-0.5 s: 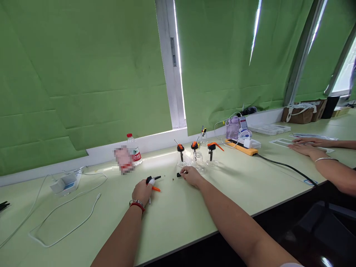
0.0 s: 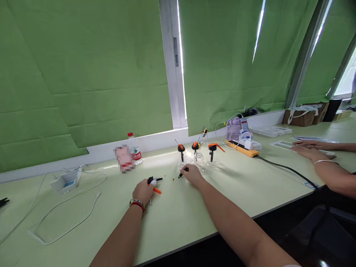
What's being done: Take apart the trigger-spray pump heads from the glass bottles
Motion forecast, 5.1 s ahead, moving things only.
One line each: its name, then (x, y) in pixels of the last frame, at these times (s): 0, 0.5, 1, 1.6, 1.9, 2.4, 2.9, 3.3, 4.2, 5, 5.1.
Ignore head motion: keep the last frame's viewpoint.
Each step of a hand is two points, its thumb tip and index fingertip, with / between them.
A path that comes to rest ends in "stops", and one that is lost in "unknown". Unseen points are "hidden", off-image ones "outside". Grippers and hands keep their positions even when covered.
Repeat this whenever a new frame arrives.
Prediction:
right hand: (182, 170)/(182, 172) (185, 167)/(186, 169) (183, 170)/(185, 171) (178, 178)/(178, 174) (180, 178)/(176, 176) (180, 177)/(178, 175) (180, 176)/(180, 176) (182, 176)/(180, 175) (181, 178)/(177, 174) (170, 179)/(167, 180) (169, 180)/(166, 181)

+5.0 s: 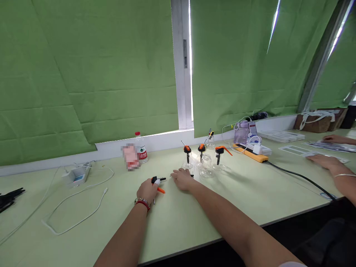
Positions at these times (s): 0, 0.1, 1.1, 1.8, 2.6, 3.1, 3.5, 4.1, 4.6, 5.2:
black pump head body with metal spout: (155, 179) (155, 179) (156, 180) (163, 182) (169, 194) (166, 188) (167, 192) (168, 197) (159, 183) (157, 180)
orange trigger lever: (160, 190) (161, 190) (161, 191) (160, 196) (165, 192) (168, 185) (163, 191) (168, 191) (152, 181) (153, 188)
thin metal pin: hidden hidden hidden hidden hidden hidden hidden (173, 189) (170, 180) (170, 183)
left hand: (158, 180)/(155, 185) (158, 180)/(155, 186) (159, 182)/(156, 185) (165, 188)/(166, 183) (165, 199)/(173, 194) (165, 194)/(167, 188) (167, 198)/(169, 192) (162, 201)/(170, 195) (157, 189)/(159, 183) (155, 187)/(156, 180)
right hand: (176, 179)/(172, 180) (174, 180)/(171, 181) (182, 184)/(173, 184) (174, 183)/(172, 187) (171, 185)/(173, 191) (172, 204)/(167, 187) (171, 198)/(167, 182) (176, 187)/(171, 190) (175, 183)/(176, 187) (170, 185)/(174, 187)

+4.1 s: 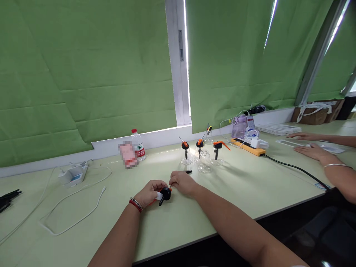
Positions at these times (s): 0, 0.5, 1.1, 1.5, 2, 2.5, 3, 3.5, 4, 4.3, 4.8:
black pump head body with metal spout: (166, 194) (157, 180) (155, 177) (157, 177) (167, 165) (173, 159) (172, 160) (153, 166) (136, 178) stops
orange trigger lever: (166, 188) (150, 179) (151, 186) (153, 187) (154, 184) (156, 178) (155, 183) stops
thin metal pin: (171, 186) (168, 177) (168, 180) stops
black spray pump head with orange trigger: (218, 145) (218, 145) (218, 145) (218, 145) (218, 145) (218, 145) (218, 145) (218, 145) (218, 145) (219, 147) (230, 155)
clear glass bottle: (217, 160) (217, 160) (217, 160) (217, 160) (217, 160) (217, 160) (217, 160) (217, 160) (217, 160) (218, 162) (229, 178)
left hand: (160, 198)/(168, 192) (156, 186)/(157, 181) (153, 185)/(154, 178) (154, 183)/(156, 178) (154, 178)/(155, 177) (154, 179)/(154, 181) (151, 176)/(152, 176) (150, 174)/(150, 175) (136, 184)/(136, 185) (137, 185)/(135, 185) (142, 173)/(139, 169)
right hand: (174, 183)/(169, 187) (173, 180)/(174, 183) (168, 181)/(172, 184) (166, 180)/(170, 182) (174, 171)/(175, 173) (180, 165)/(180, 168) (181, 165)/(180, 169) (173, 169)/(173, 168) (214, 143)/(215, 137) (217, 148)/(220, 145) (223, 159)/(232, 156)

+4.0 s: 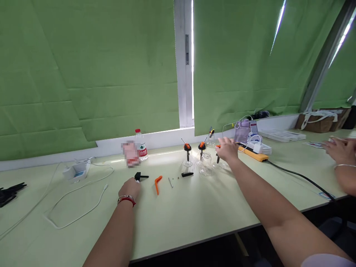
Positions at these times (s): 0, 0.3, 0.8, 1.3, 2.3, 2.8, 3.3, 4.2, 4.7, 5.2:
black spray pump head with orange trigger: (220, 149) (222, 150) (233, 158) (182, 181) (152, 169) (158, 179) stops
clear glass bottle: (219, 165) (220, 165) (231, 181) (178, 213) (169, 183) (177, 189) (173, 185) (176, 184) (176, 188) (177, 185)
left hand: (138, 183)/(137, 184) (138, 184)/(136, 184) (144, 172)/(142, 168) (177, 187)/(177, 174) (154, 170)/(155, 166) (161, 171)/(160, 178) (159, 169)/(160, 178) (158, 170)/(158, 177) (161, 170)/(160, 179) (162, 175)/(161, 178)
right hand: (216, 146)/(218, 140) (219, 151)/(223, 148) (226, 162)/(235, 159) (178, 190)/(181, 181) (177, 175)/(175, 181) (178, 177)/(177, 186) (177, 197)/(172, 173) (176, 177)/(176, 170) (178, 194)/(171, 197) (177, 197)/(172, 175)

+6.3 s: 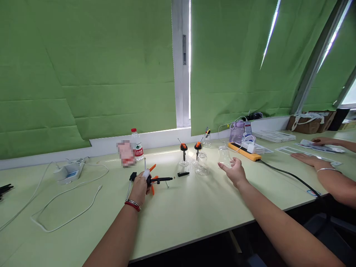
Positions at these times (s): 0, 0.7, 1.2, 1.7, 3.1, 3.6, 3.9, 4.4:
black spray pump head with orange trigger: (149, 179) (148, 180) (155, 180) (161, 171) (165, 188) (165, 185) stops
clear glass bottle: (225, 157) (219, 164) stops
left hand: (149, 170)/(151, 177) (150, 170)/(152, 177) (156, 170)/(157, 178) (163, 177)/(161, 169) (170, 189)/(165, 192) stops
right hand: (219, 163)/(232, 158) (217, 172)/(226, 157) (178, 184)/(170, 181) (182, 170)/(179, 176) (176, 186)/(172, 181) stops

